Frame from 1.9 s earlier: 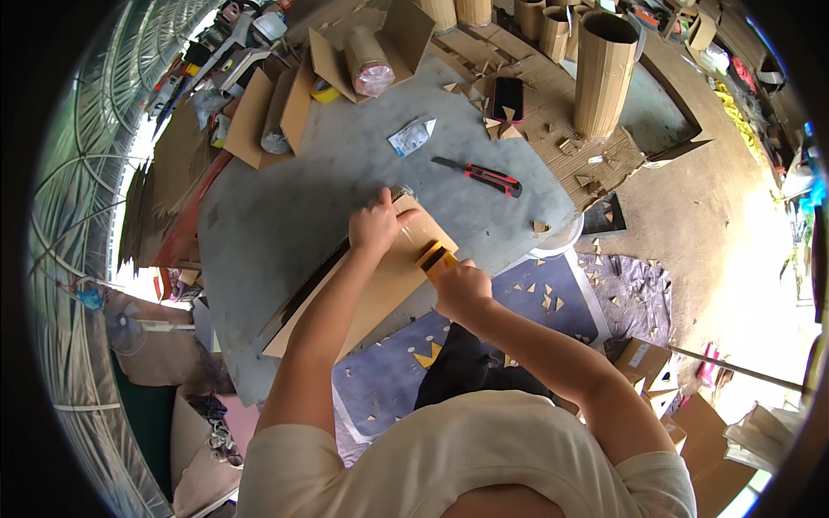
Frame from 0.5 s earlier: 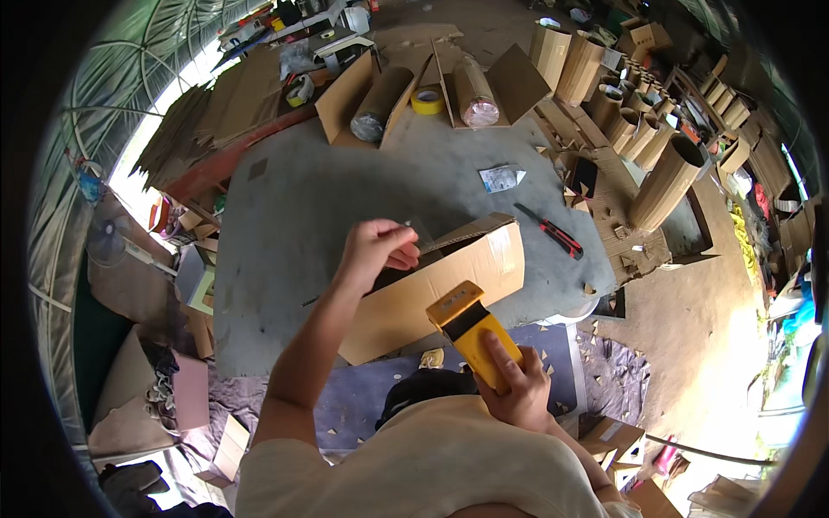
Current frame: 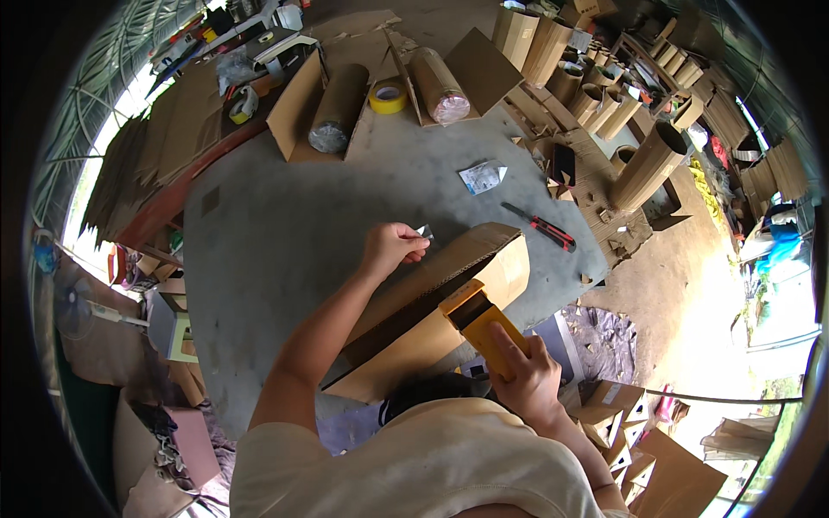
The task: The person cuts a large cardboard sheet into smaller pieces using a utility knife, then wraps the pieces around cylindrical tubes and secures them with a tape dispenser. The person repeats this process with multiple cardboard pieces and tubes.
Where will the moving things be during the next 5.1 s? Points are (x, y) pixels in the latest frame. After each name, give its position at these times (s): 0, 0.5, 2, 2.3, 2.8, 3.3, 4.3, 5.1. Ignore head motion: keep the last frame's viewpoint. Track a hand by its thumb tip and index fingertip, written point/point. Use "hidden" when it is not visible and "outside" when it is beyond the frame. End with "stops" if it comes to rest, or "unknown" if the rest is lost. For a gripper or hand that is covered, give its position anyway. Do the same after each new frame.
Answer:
folded triangular cardboard package: (430, 311) (430, 313) (445, 329) (445, 327) (449, 326) (433, 326) stops
yellow tape dispenser with roll: (490, 334) (495, 338) (488, 335) (501, 350) (508, 352) (529, 394) (452, 394) (454, 382)
left hand: (426, 240)/(421, 242) (426, 272)/(415, 259) (468, 288)/(430, 294) (465, 302)/(435, 272) (482, 313)/(473, 271) (465, 372)/(485, 374) (378, 307)/(384, 313) (397, 329)/(392, 294)
right hand: (500, 365)/(498, 325) (502, 367)/(498, 330) (500, 361)/(495, 328) (509, 377)/(504, 345) (486, 355)/(494, 342) (537, 415)/(540, 388) (472, 427)/(460, 398) (466, 408)/(459, 378)

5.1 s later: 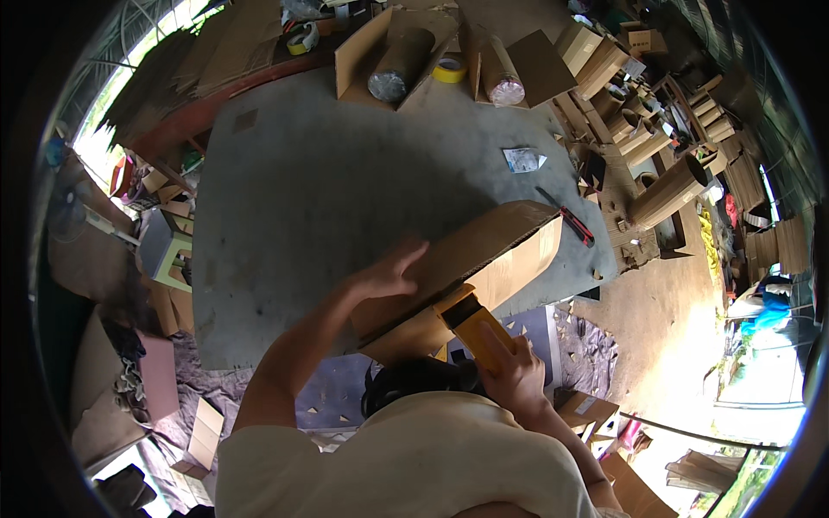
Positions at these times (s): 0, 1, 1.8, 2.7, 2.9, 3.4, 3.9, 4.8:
folded triangular cardboard package: (456, 277) (458, 285) (451, 291) (465, 287) (467, 286) (465, 294) (458, 287) (478, 266)
yellow tape dispenser with roll: (479, 332) (478, 334) (473, 382) (445, 370) (448, 362) (450, 371) (452, 368) (596, 274)
left hand: (422, 275)/(426, 239) (447, 287)/(429, 256) (412, 322)/(443, 342) (404, 287)/(410, 282) (402, 281)/(397, 273) (412, 324)/(385, 305) (402, 326)/(384, 296) (520, 255)/(529, 218)
right hand: (483, 362)/(488, 326) (453, 343)/(459, 329) (481, 413)/(490, 381) (451, 394)/(451, 364) (454, 388)/(453, 358) (453, 395)/(453, 364) (423, 381)/(426, 369) (609, 286)/(614, 258)

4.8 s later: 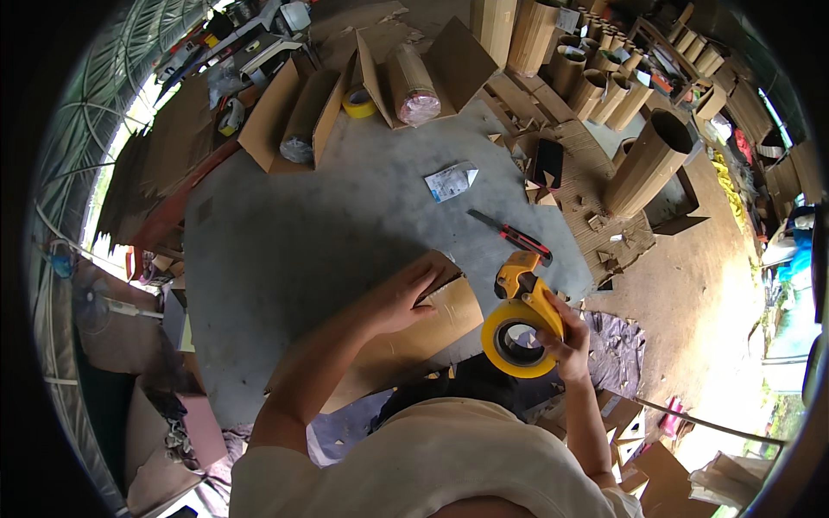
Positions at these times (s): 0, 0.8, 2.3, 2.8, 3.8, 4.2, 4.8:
folded triangular cardboard package: (378, 337) (377, 307) (379, 269) (384, 320) (355, 336) (358, 333) (359, 283)
yellow tape dispenser with roll: (521, 324) (466, 240) (501, 310) (490, 372) (429, 399) (429, 396) (512, 369)
left hand: (434, 310)/(438, 265) (404, 239)/(410, 245) (456, 303)/(458, 258) (456, 296)/(457, 279) (471, 309)/(468, 293) (469, 303)/(465, 291) (418, 225)/(408, 205)
right hand: (538, 337)/(547, 296) (483, 236)/(460, 219) (517, 309)/(501, 284) (504, 380)/(509, 347) (440, 412)/(459, 379) (436, 395)/(430, 363) (530, 381)/(534, 332)

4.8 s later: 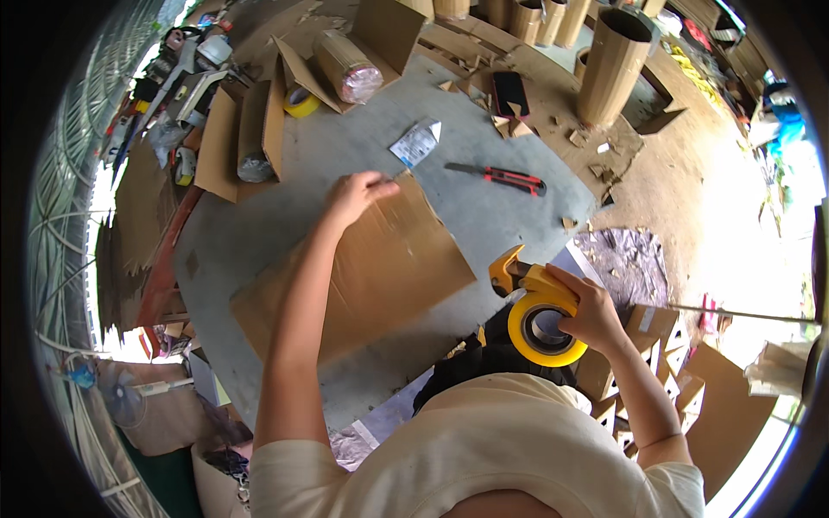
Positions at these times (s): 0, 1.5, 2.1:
folded triangular cardboard package: (355, 275) (358, 244) (380, 248)
yellow tape dispenser with roll: (541, 313) (476, 203) (480, 227)
left hand: (398, 196)/(382, 180) (369, 231)/(361, 244) (454, 259)/(416, 224)
right hand: (564, 320)/(551, 268) (495, 197)/(462, 174) (496, 216)/(458, 203)

